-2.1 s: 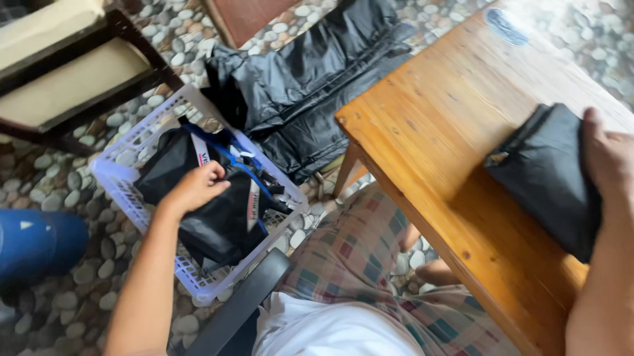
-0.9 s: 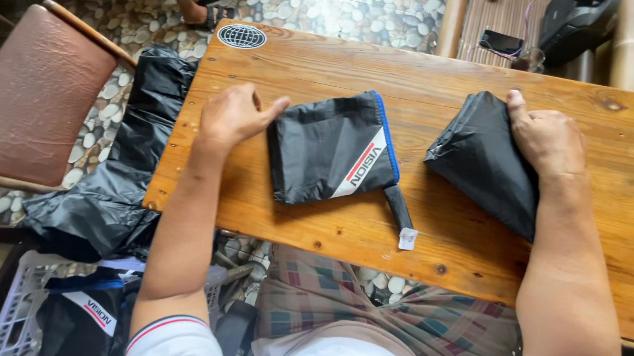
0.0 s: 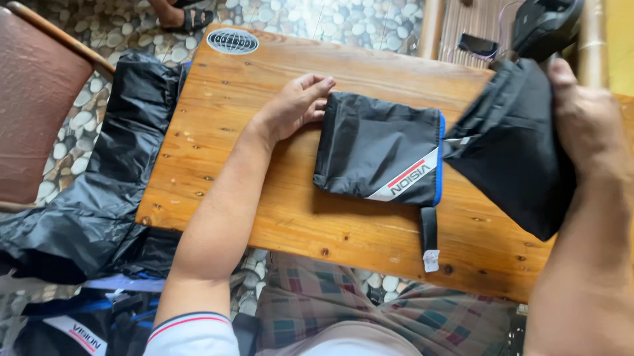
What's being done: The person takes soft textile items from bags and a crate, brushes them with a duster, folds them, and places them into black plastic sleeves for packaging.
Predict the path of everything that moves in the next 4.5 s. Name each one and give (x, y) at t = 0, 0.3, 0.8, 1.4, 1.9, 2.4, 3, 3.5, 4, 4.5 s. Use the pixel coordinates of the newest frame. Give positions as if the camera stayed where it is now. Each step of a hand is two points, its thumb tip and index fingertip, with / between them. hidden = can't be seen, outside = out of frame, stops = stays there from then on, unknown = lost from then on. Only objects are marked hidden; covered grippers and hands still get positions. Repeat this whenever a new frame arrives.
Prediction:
black VISION pouch with blue zipper: (379, 149) (386, 183) (386, 183) (386, 183) (386, 183) (411, 109) (379, 108) (414, 154) stops
folded black fabric: (515, 146) (376, 143) (369, 146) (391, 138) (511, 152) (506, 149) (509, 151) (510, 155) (500, 159) (497, 100)
left hand: (334, 86)/(332, 90) (324, 72)/(335, 88) (343, 104)/(344, 85) (343, 95)/(346, 87) (444, 128)/(411, 104) (486, 127)/(449, 85) (427, 171)/(410, 141) (528, 143)/(474, 97) (514, 142)/(499, 126) (462, 82)/(452, 67)
right hand: (548, 68)/(542, 120) (369, 77)/(388, 115) (363, 88)/(383, 117) (410, 64)/(407, 113) (559, 93)/(553, 129) (552, 87)/(549, 142) (554, 92)/(545, 144) (558, 85)/(550, 136) (535, 100)/(532, 135) (610, 83)/(603, 86)

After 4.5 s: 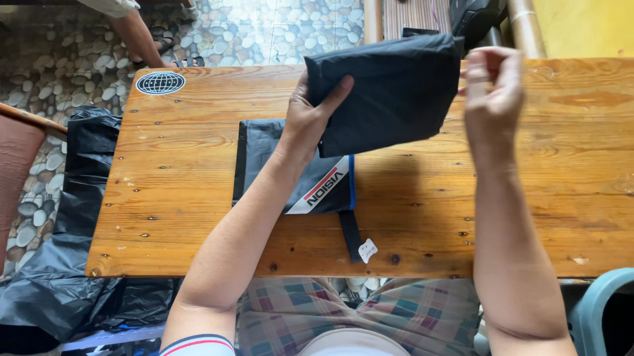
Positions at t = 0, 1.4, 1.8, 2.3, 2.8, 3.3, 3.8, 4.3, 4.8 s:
folded black fabric: (386, 95) (374, 98) (370, 101) (374, 101) (373, 111) (390, 122) (420, 151) (418, 153) (413, 154)
left hand: (348, 86)/(342, 72) (331, 74)/(338, 88) (329, 76)/(333, 92) (333, 75)/(338, 88) (342, 73)/(349, 86) (364, 76)/(365, 87) (401, 108)/(398, 120) (396, 106)/(391, 124) (384, 102)/(381, 128)
right hand: (475, 60)/(475, 63) (432, 75)/(423, 95) (421, 78)/(419, 95) (435, 77)/(426, 94) (437, 74)/(430, 92) (459, 95)/(445, 107) (486, 120)/(468, 123) (478, 124)/(478, 128) (469, 120)/(475, 126)

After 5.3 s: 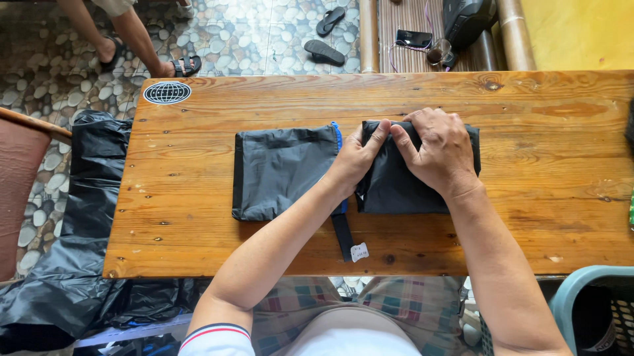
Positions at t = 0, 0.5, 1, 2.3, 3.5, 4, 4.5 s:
black VISION pouch with blue zipper: (287, 171) (287, 171) (287, 171) (276, 131) (292, 79) (288, 86) (280, 81)
folded black fabric: (411, 170) (426, 159) (417, 154) (445, 153) (393, 142) (400, 135) (376, 144)
left hand: (390, 122)/(388, 139) (407, 135)/(387, 148) (364, 132)/(335, 111) (339, 103)/(336, 94) (360, 105)/(359, 78) (347, 113)/(343, 96) (345, 112)/(347, 97)
right hand: (393, 137)/(406, 131) (407, 121)/(419, 119) (410, 115)/(425, 119) (455, 145)/(453, 109) (394, 144)/(397, 106) (406, 134)/(416, 92) (378, 151)/(376, 117)

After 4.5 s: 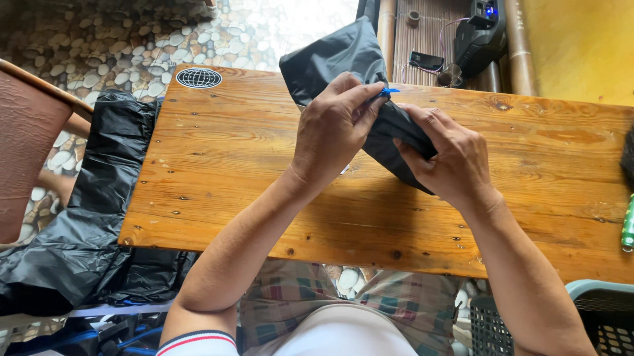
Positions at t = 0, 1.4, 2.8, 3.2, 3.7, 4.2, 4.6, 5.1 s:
black VISION pouch with blue zipper: (332, 67) (329, 164) (352, 62) (318, 65) (314, 63) (322, 70) (319, 69) (326, 64)
folded black fabric: (401, 140) (456, 159) (402, 140) (400, 140) (393, 144) (386, 151) stops
left hand: (382, 105)/(385, 92) (355, 99)/(353, 96) (390, 103)/(391, 85) (364, 101)/(362, 82) (377, 112)/(380, 96) (370, 109)/(374, 97) (358, 111)/(362, 102) (362, 117)/(373, 106)
right hand: (401, 148)/(405, 115) (472, 148)/(475, 111) (409, 148)/(415, 113) (410, 148)/(421, 113) (393, 148)/(404, 118) (387, 152)/(387, 121) (380, 153)/(378, 120) (380, 151)/(381, 112)

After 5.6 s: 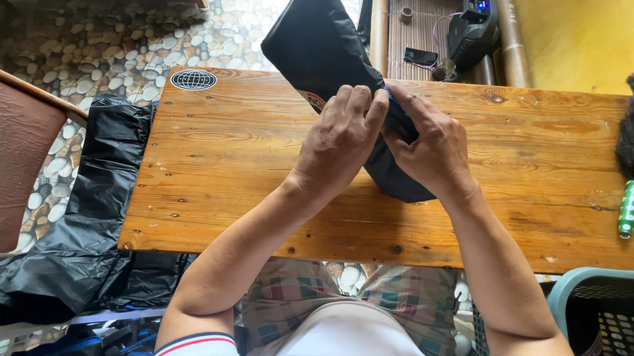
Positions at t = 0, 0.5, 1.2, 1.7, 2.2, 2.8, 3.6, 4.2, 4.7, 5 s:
black VISION pouch with blue zipper: (319, 54) (321, 53) (394, 51) (404, 61) (370, 57) (345, 96) (326, 118) (360, 56) (357, 64) (327, 57)
folded black fabric: (393, 158) (398, 157) (394, 159) (392, 172) (399, 166) (431, 168) (416, 174) (404, 163) (396, 169) (391, 148)
left hand: (365, 118)/(382, 95) (397, 125)/(397, 116) (382, 141)/(366, 114) (382, 151)/(366, 132) (373, 153)/(367, 134) (366, 203)/(352, 183) (398, 173)/(399, 141) (371, 138)/(351, 100) (372, 138)/(351, 115) (353, 116)/(333, 104)
right hand: (382, 133)/(386, 87) (395, 131)/(402, 93) (428, 135)/(456, 107) (406, 183)/(419, 139) (403, 164)/(419, 133) (431, 174)/(429, 136) (420, 178)/(416, 145) (401, 155)/(413, 128) (397, 152)/(413, 126) (458, 166)/(419, 131)

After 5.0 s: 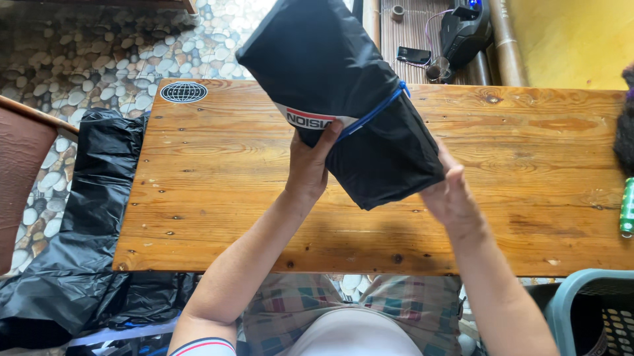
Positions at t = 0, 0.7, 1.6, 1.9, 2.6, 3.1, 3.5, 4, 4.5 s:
black VISION pouch with blue zipper: (317, 67) (330, 74) (327, 142) (374, 92) (376, 102) (393, 116) (380, 119) (377, 119) (397, 158)
folded black fabric: (386, 156) (406, 151) (412, 185) (440, 164) (411, 184) (425, 190) hidden hidden hidden
left hand: (346, 127)/(326, 114) (359, 141)/(350, 129) (381, 183)/(384, 151) (373, 118)/(311, 72) (381, 146)/(360, 124) (403, 174)/(379, 147) (395, 175)/(374, 150) (390, 169)/(372, 145) (366, 177)/(361, 145)
right hand: (455, 174)/(414, 138) (404, 162)/(419, 143) (409, 186)/(413, 166) (434, 165)/(449, 147) (411, 174)/(420, 152) (410, 180)/(423, 169) (397, 177)/(408, 167) (404, 162)/(410, 157) (436, 183)/(441, 177)

